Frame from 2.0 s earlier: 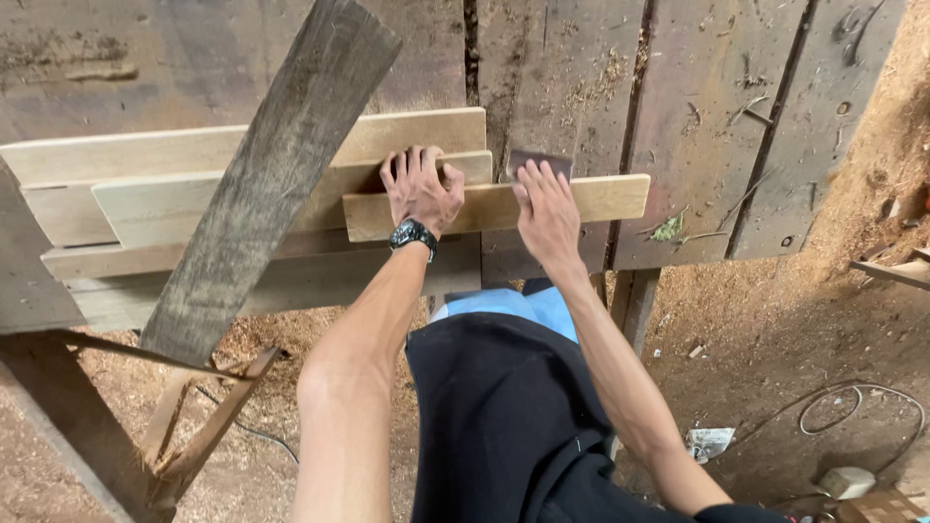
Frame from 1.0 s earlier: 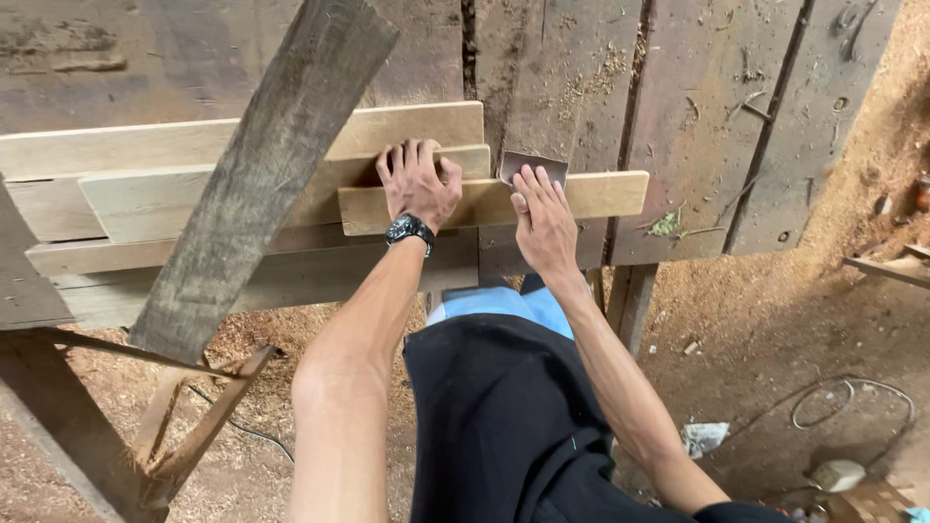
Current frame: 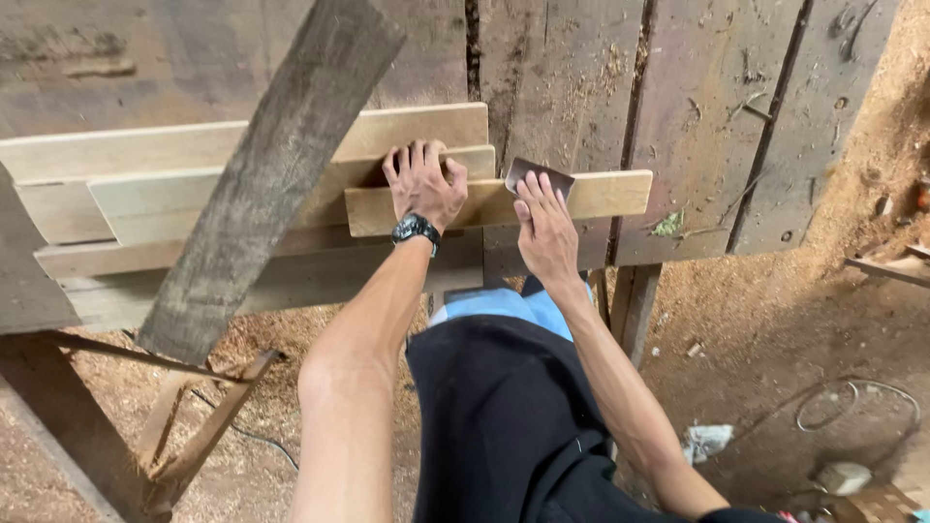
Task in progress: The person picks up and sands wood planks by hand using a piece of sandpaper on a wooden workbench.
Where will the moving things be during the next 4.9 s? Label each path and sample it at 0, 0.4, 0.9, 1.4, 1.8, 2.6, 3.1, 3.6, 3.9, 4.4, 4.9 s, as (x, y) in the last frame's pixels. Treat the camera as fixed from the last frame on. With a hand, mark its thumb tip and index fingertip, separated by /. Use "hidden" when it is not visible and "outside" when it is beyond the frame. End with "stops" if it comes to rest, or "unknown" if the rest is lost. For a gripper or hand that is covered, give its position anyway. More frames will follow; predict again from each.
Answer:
dark brown piece of sandpaper: (539, 182) (539, 168) (538, 172) (535, 166) (532, 178) (534, 175) (531, 185) (534, 168) (537, 167) (533, 185) (539, 156)
right hand: (520, 200)/(520, 178) (520, 187)/(521, 165) (522, 179)/(526, 160) (519, 185)/(520, 168) (516, 188)/(519, 167) (521, 185)/(522, 173) (516, 194)/(515, 181) (513, 188)/(514, 167) (514, 192)/(517, 169) (514, 207)/(516, 183) (513, 181)/(517, 160)

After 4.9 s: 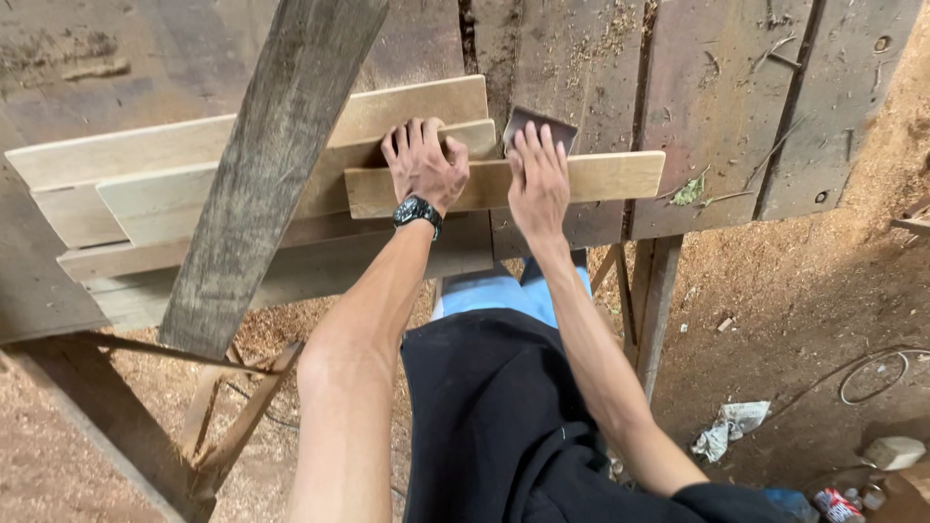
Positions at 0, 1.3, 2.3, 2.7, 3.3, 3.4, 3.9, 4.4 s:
dark brown piece of sandpaper: (539, 132) (536, 142) (538, 145) (533, 166) (540, 160) (537, 147) (534, 161) (529, 158)
right hand: (514, 160)/(518, 139) (516, 163)/(517, 145) (516, 161)/(518, 141) (517, 192)/(515, 173) (520, 171)/(522, 157) (520, 164)/(522, 153) (518, 168)/(520, 159) (511, 164)/(517, 159)

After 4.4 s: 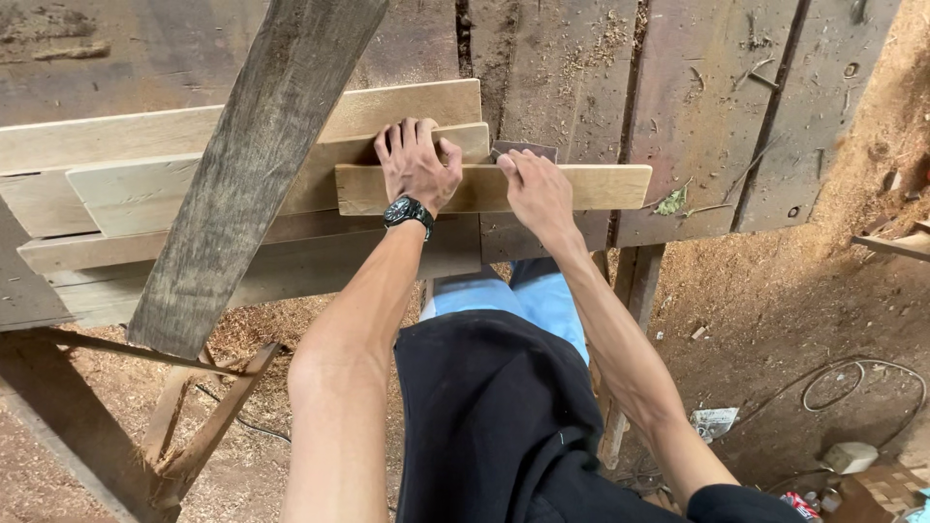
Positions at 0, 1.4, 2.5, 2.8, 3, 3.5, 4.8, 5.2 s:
dark brown piece of sandpaper: (525, 157) (550, 136) (577, 141) (583, 141) (581, 156) (577, 158) (593, 157) (597, 147)
right hand: (507, 162)/(512, 158) (532, 168)/(532, 148) (563, 170)/(564, 149) (566, 174)/(570, 151) (566, 179)/(569, 158) (561, 175)/(564, 154) (578, 184)/(584, 161) (573, 178)/(578, 152)

